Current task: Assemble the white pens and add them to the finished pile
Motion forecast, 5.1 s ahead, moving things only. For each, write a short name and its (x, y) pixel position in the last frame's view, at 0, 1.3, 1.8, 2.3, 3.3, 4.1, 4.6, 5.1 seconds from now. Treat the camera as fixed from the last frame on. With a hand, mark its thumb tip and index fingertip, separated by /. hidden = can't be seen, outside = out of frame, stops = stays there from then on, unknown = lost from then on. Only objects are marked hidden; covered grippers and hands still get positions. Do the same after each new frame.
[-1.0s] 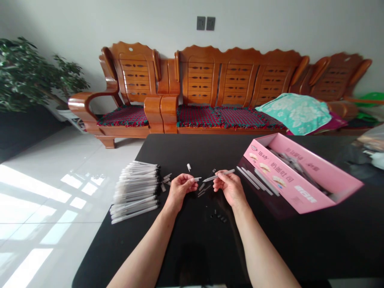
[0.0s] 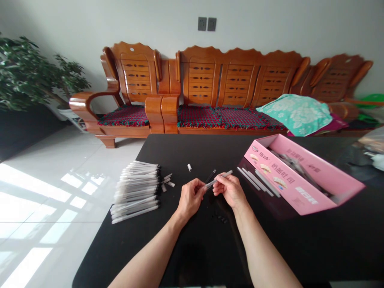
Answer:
white pen barrel: (248, 178) (248, 178) (246, 176) (234, 174) (236, 170) (232, 171) (233, 173) (231, 174)
left hand: (207, 186)/(206, 191) (116, 207)/(118, 203) (131, 194)/(133, 190) (194, 193)/(197, 193) (198, 192)/(199, 194) (201, 192)/(201, 194) (204, 189)/(207, 184) (216, 209)/(215, 209)
right hand: (217, 176)/(216, 178) (222, 172)/(218, 173) (248, 180)/(248, 179) (234, 171)/(234, 177) (234, 171)/(236, 167) (229, 172)/(232, 170) (233, 172)/(234, 171) (230, 174)/(230, 172)

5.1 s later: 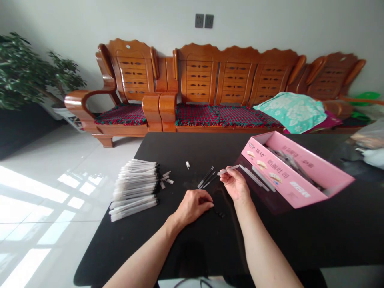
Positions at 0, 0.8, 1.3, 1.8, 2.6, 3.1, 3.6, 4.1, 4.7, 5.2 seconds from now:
white pen barrel: (228, 170) (221, 171) (217, 173) stops
left hand: (214, 204)/(213, 204) (199, 182)/(201, 181) (204, 184)/(203, 180) (204, 184)/(202, 178) (203, 183)/(201, 176) (203, 181)/(200, 189) (202, 181)/(202, 189) (202, 181)/(200, 188) (203, 181)/(200, 182) (202, 183)/(200, 179)
right hand: (228, 171)/(228, 168) (219, 173)/(219, 171) (215, 174)/(216, 172) stops

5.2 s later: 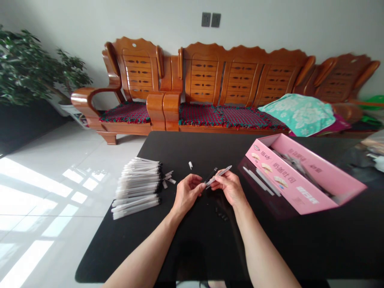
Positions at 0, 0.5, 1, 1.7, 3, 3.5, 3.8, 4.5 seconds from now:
white pen barrel: (218, 175) (215, 182) (218, 180) (221, 175) (219, 178) (204, 180) (147, 190) hidden
small black pen tip: (205, 186) (217, 201) (211, 193) (204, 181) hidden hidden hidden hidden
small translucent pen cap: (191, 165) (191, 165) (194, 172) (200, 185) hidden hidden hidden hidden
white pen barrel: (262, 183) (262, 183) (262, 183) (262, 183) (262, 183) (262, 183) (262, 183) (252, 183)
left hand: (205, 184)/(202, 180) (191, 173)/(194, 163) (194, 177)/(197, 175) (203, 184)/(202, 183) (209, 185)/(210, 189) (195, 185)/(196, 185) (135, 197)/(138, 194) (127, 202)/(128, 196)
right hand: (216, 176)/(217, 175) (214, 183)/(207, 174) (218, 177)/(213, 172) (222, 172)/(219, 172) (218, 174)/(218, 177) (220, 172)/(213, 172) (222, 171)/(216, 171) (249, 174)/(248, 173)

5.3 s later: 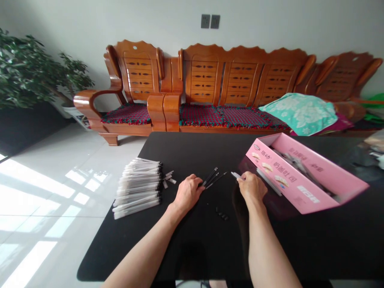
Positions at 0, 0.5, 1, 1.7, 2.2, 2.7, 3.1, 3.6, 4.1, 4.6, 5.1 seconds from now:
white pen barrel: (242, 179) (230, 179) (234, 176) (241, 169) (218, 178) (229, 172) (225, 173) (220, 175) stops
white pen barrel: (243, 182) (231, 183) (237, 186) (247, 193) stops
left hand: (203, 187)/(203, 185) (198, 186)/(198, 187) (197, 184)/(199, 185) (199, 186)/(201, 187) (206, 187)/(205, 184) (220, 214)/(224, 211) (207, 187)/(208, 185) (205, 183)/(205, 180) (206, 184)/(204, 178) stops
right hand: (240, 179)/(242, 179) (227, 178)/(230, 181) unknown

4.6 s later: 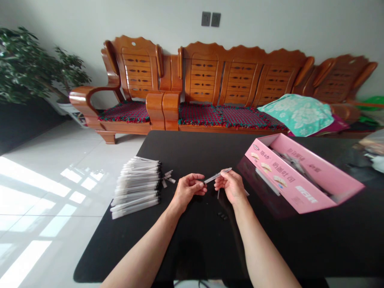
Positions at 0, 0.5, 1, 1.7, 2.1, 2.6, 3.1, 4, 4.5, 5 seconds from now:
small black pen tip: (204, 184) (203, 185) hidden hidden hidden (203, 184) (203, 186) (217, 194) (217, 195) (213, 189)
bunch of translucent pen caps: (168, 178) (168, 178) (168, 178) (168, 178) (168, 178) (168, 178) (168, 178) (168, 178) (177, 177) (185, 176)
left hand: (206, 183)/(204, 178) (208, 184)/(205, 179) (204, 178)/(204, 182) (204, 178)/(203, 185) (204, 178)/(203, 182) (204, 180)/(204, 188) (207, 185)/(203, 189) (187, 176)/(190, 171) (182, 179)/(180, 168) (182, 174)/(187, 166)

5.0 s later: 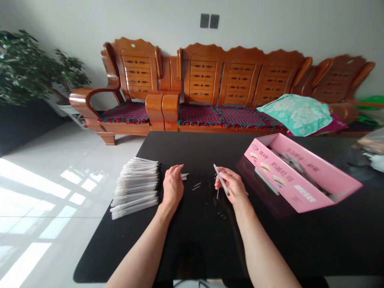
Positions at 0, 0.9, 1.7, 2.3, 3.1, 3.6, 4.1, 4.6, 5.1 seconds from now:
white pen barrel: (221, 180) (222, 171) (219, 175) (216, 176) hidden hidden hidden hidden hidden
white pen barrel: (245, 191) (245, 191) (245, 191) (245, 191) (245, 191) (241, 183) (239, 174) (235, 172) (242, 171)
thin black ink refill: (218, 193) (218, 193) (218, 193) (218, 193) (218, 193) (218, 193) (218, 193) (222, 185) (223, 187)
small black pen tip: (212, 189) (206, 179) hidden hidden hidden hidden hidden hidden hidden
small translucent pen cap: hidden (200, 178) (206, 182) (206, 183) hidden hidden hidden hidden hidden
bunch of translucent pen caps: (184, 176) hidden (181, 183) stops
left hand: (182, 174)/(186, 167) (199, 180)/(199, 177) (205, 184)/(208, 185) (204, 184)/(207, 184) (122, 203)/(126, 200) (124, 200)/(126, 195) (219, 213)/(223, 209) (218, 202)/(220, 201) (210, 191)/(210, 194)
right hand: (221, 173)/(218, 168) (220, 173)/(218, 171) (215, 176)/(214, 176) (211, 178)/(210, 179) unknown

